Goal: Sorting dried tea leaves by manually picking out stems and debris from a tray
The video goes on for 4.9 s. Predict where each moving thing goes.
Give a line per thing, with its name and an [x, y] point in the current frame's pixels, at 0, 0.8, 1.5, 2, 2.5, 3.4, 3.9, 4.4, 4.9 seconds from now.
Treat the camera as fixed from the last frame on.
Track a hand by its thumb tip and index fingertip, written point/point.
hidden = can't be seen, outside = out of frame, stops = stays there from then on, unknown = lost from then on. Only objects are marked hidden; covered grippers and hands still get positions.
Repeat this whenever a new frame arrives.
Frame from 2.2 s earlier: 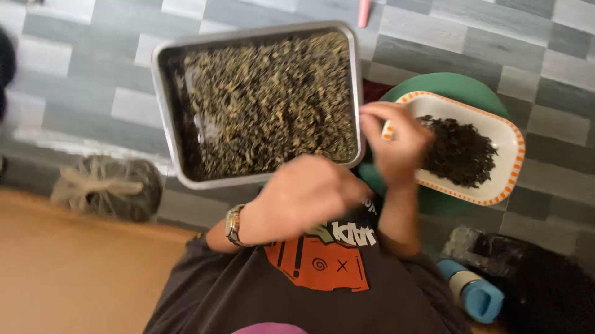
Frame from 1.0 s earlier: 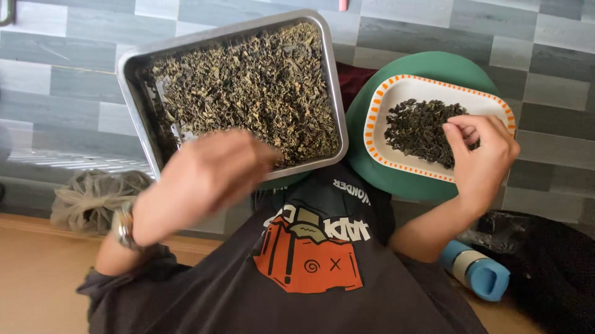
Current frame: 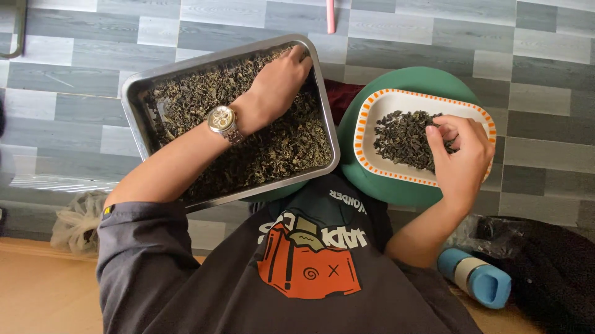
pinch of dried tea leaves: hidden [296, 76] [275, 85] hidden hidden [284, 148] [294, 149] [287, 151] [309, 161]
left hand: [274, 80]/[306, 64] [289, 79]/[289, 79] [276, 84]/[278, 85] [276, 90]/[278, 94] [264, 108]/[272, 111] [279, 155]/[286, 154] [286, 151]/[286, 144] [287, 152]/[286, 150] [299, 165]/[305, 167]
right hand: [433, 125]/[436, 123] [430, 124]/[431, 122] [411, 125]/[413, 123] [408, 125]/[410, 125] [401, 128]/[399, 129] [284, 150]/[282, 148] [304, 148]/[304, 144] [411, 133]/[415, 134] [313, 158]/[313, 157]

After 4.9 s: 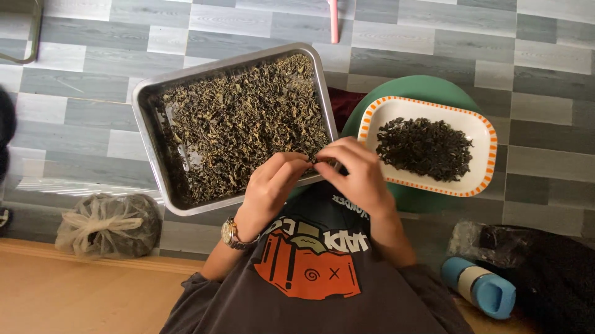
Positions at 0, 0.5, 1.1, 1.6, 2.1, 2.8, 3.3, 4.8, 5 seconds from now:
left hand: [302, 164]/[308, 167] [299, 162]/[302, 165] [274, 151]/[277, 153] [262, 149]/[253, 141] [264, 145]/[257, 152] [267, 161]/[266, 164] outside/[239, 333] [277, 86]/[298, 80] [290, 90]/[298, 80]
right hand: [316, 158]/[316, 158] [298, 157]/[299, 156] [353, 138]/[351, 143] [432, 138]/[439, 150] [295, 120]/[290, 112] [289, 184]/[299, 185] outside [366, 221]/[361, 213] [369, 217]/[365, 210]

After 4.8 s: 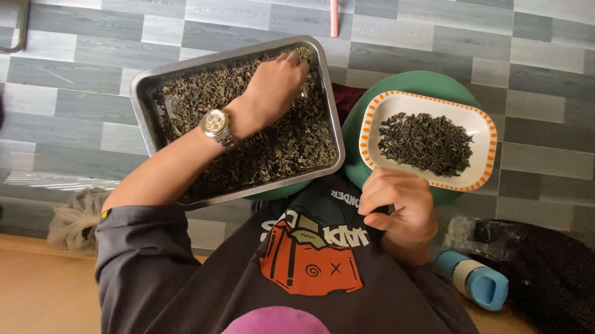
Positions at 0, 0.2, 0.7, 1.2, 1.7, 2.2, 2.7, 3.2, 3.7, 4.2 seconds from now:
pinch of dried tea leaves: hidden hidden hidden hidden hidden [306, 128] [288, 148] [378, 153] [425, 152] hidden
left hand: [276, 81]/[297, 75] [289, 86]/[297, 76] [278, 84]/[292, 78] [305, 96]/[308, 87] [302, 92]/[308, 88] [293, 125]/[298, 125] [277, 157]/[284, 155] [374, 161]/[377, 159] [405, 153]/[405, 159] [400, 165]/[391, 159]
right hand: [367, 219]/[362, 212] [370, 215]/[365, 209] [368, 197]/[360, 198] [364, 183]/[357, 187] [364, 180]/[357, 184] [321, 141]/[318, 123] [294, 152]/[285, 142] [381, 156]/[378, 148] [435, 152]/[434, 150] [428, 149]/[430, 156]

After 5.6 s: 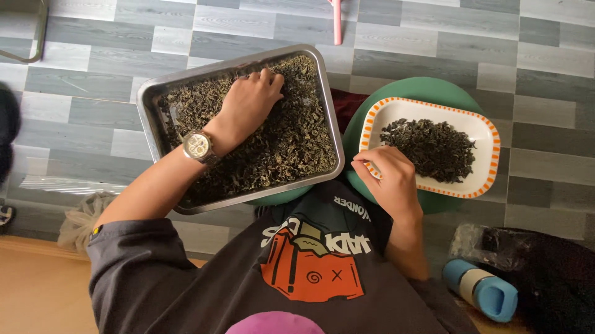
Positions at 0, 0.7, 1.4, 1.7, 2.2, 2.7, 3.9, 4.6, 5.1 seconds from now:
dried tea leaf with stem: hidden hidden hidden hidden hidden hidden hidden [282, 128] [280, 140]
left hand: [281, 99]/[272, 83] [272, 99]/[278, 100] [263, 147]/[262, 134] [263, 136]/[263, 136] [270, 164]/[276, 165] [305, 171]/[307, 173] [278, 130]/[281, 127] [272, 129]/[277, 128] [273, 148]/[270, 140]
right hand: [355, 158]/[356, 163] [352, 159]/[356, 161] [349, 157]/[351, 161] [349, 157]/[351, 162] [330, 161]/[330, 163] [308, 166]/[310, 168] [302, 136]/[301, 130] [289, 129]/[289, 128] [284, 142]/[289, 136]

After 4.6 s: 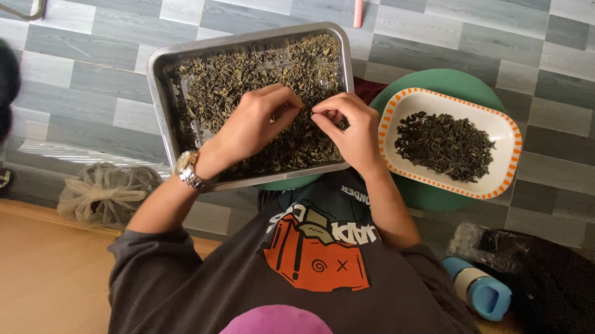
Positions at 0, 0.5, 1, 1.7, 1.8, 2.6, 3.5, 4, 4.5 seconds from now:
dried tea leaf with stem: [306, 110] [304, 124] [309, 132] hidden hidden hidden hidden hidden hidden
left hand: [295, 111]/[300, 110] [295, 132]/[293, 123] [311, 140]/[315, 127] [284, 170]/[289, 110] [292, 168]/[300, 111] [277, 105]/[294, 102] [298, 166]/[328, 120] [273, 109]/[320, 112] [303, 84]/[310, 76]
right hand: [312, 113]/[313, 111] [307, 126]/[313, 120] [308, 134]/[312, 129] [451, 135]/[453, 137] [454, 137]/[457, 136] [449, 138]/[445, 138] [441, 139]/[439, 140] stops

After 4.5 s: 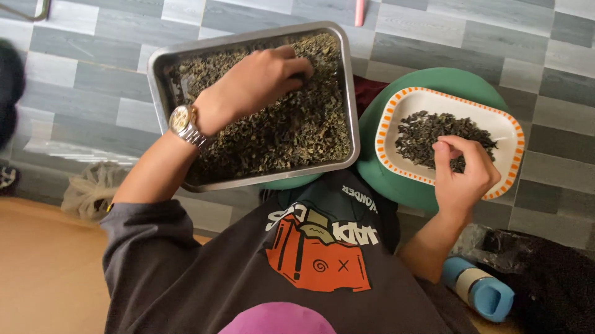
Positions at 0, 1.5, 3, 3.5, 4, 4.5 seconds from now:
small clump of dried tea leaves: hidden hidden [285, 79] [295, 83] [297, 85] [292, 85]
left hand: [301, 82]/[308, 74] [268, 89]/[297, 84] [283, 71]/[293, 74] [287, 81]/[299, 77] [291, 87]/[296, 79] [294, 85]/[290, 82]
right hand: [444, 139]/[441, 140] [442, 141]/[441, 142] [427, 139]/[424, 141] stops

